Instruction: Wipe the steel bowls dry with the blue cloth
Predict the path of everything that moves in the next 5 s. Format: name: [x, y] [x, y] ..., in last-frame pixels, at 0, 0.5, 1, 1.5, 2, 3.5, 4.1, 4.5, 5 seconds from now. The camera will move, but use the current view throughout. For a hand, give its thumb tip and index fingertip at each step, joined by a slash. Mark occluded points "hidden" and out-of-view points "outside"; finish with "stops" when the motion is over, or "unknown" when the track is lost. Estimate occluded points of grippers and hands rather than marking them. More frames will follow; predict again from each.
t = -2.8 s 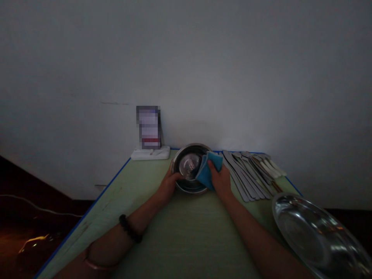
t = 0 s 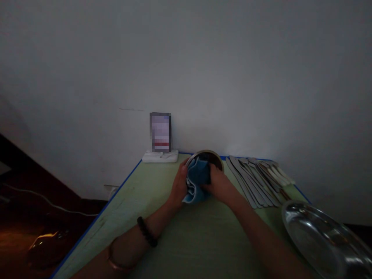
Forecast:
small steel bowl: [205, 172] [201, 172] [200, 171] [212, 190] [201, 169] stops
blue cloth: [197, 181] [230, 150] [208, 165] [207, 166] [212, 164] stops
left hand: [185, 165]/[191, 158] [180, 163]/[190, 166] [178, 162]/[189, 165] [192, 169]/[204, 173] [182, 164]/[188, 156] [186, 163]/[190, 158] [190, 164]/[191, 156] [189, 165]/[187, 155] [188, 166]/[188, 155]
right hand: [204, 184]/[207, 167] [241, 142]/[235, 139] [200, 170]/[202, 165] [210, 167]/[217, 159] [210, 168]/[211, 169] [211, 167]/[211, 166] [214, 165]/[212, 169] [211, 166]/[210, 170] [214, 164]/[213, 171]

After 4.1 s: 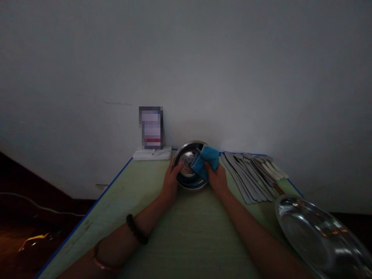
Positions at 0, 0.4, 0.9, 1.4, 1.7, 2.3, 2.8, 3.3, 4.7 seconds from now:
left hand: [181, 161]/[182, 153] [180, 163]/[178, 151] [179, 164]/[180, 152] [176, 162]/[179, 157] [175, 163]/[177, 151] [181, 163]/[178, 158] [182, 164]/[183, 156] [182, 166]/[177, 148] [183, 170]/[183, 154]

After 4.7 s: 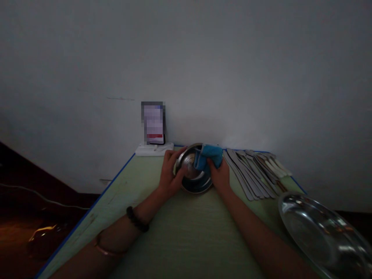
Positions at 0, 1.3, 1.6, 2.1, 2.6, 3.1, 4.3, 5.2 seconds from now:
small steel bowl: [195, 168] [198, 167] [196, 167] [198, 166] [196, 168] [197, 165] [195, 158] [198, 164]
left hand: [186, 165]/[185, 149] [190, 167]/[185, 145] [186, 166]/[184, 150] [193, 169]/[186, 145] [184, 164]/[184, 150] [187, 162]/[189, 156] [182, 157]/[184, 150] [189, 163]/[191, 154]

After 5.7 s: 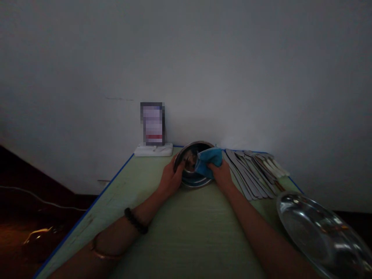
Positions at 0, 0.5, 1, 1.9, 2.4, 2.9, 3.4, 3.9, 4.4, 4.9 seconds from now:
small steel bowl: [196, 164] [197, 162] [196, 160] [193, 166] [198, 161] [199, 156] [199, 158] [197, 158] stops
left hand: [185, 161]/[186, 153] [186, 162]/[185, 151] [184, 160]/[181, 150] [182, 159]/[182, 151] [187, 160]/[186, 152] [188, 161]/[183, 149] [192, 165]/[187, 149] [187, 159]/[187, 152] [186, 160]/[186, 151] [184, 159]/[183, 150]

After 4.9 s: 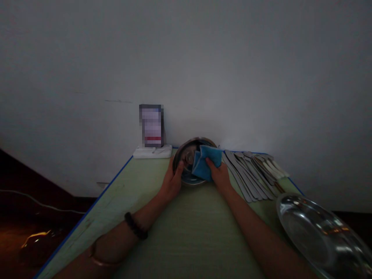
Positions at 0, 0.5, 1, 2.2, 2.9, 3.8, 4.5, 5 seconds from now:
small steel bowl: [195, 161] [196, 161] [196, 166] [194, 164] [190, 160] [196, 165] [203, 169] [201, 170]
blue cloth: [206, 161] [208, 162] [207, 164] [204, 165] [205, 160] [185, 166] [192, 167] [191, 167]
left hand: [183, 160]/[183, 152] [187, 166]/[179, 149] [188, 169]/[183, 152] [184, 164]/[178, 153] [176, 158]/[171, 147] [176, 159]/[190, 156] [179, 162]/[193, 158] [179, 161]/[195, 158]
right hand: [207, 160]/[207, 165] [209, 158]/[209, 160] [208, 160]/[211, 159] [205, 161]/[205, 162] [211, 156]/[209, 158] [187, 165]/[183, 174] [193, 163]/[196, 157] [192, 165]/[196, 155]

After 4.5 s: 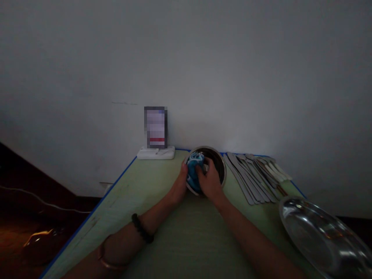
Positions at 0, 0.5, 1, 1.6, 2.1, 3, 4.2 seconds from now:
small steel bowl: [206, 170] [205, 171] [198, 169] [201, 168] [198, 167] [203, 169] [196, 166]
blue cloth: [196, 169] [195, 168] [191, 183] [198, 172] [197, 171] [189, 168] [191, 178]
left hand: [184, 163]/[197, 160] [184, 163]/[199, 160] [178, 159]/[196, 165] [183, 163]/[189, 154] [177, 160]/[186, 155] [180, 160]/[200, 163] [176, 157]/[191, 162]
right hand: [197, 165]/[200, 159] [196, 167]/[200, 157] [189, 179]/[187, 177] [206, 167]/[205, 166] [197, 177]/[192, 173] [188, 170]/[185, 169] [190, 182]/[184, 177]

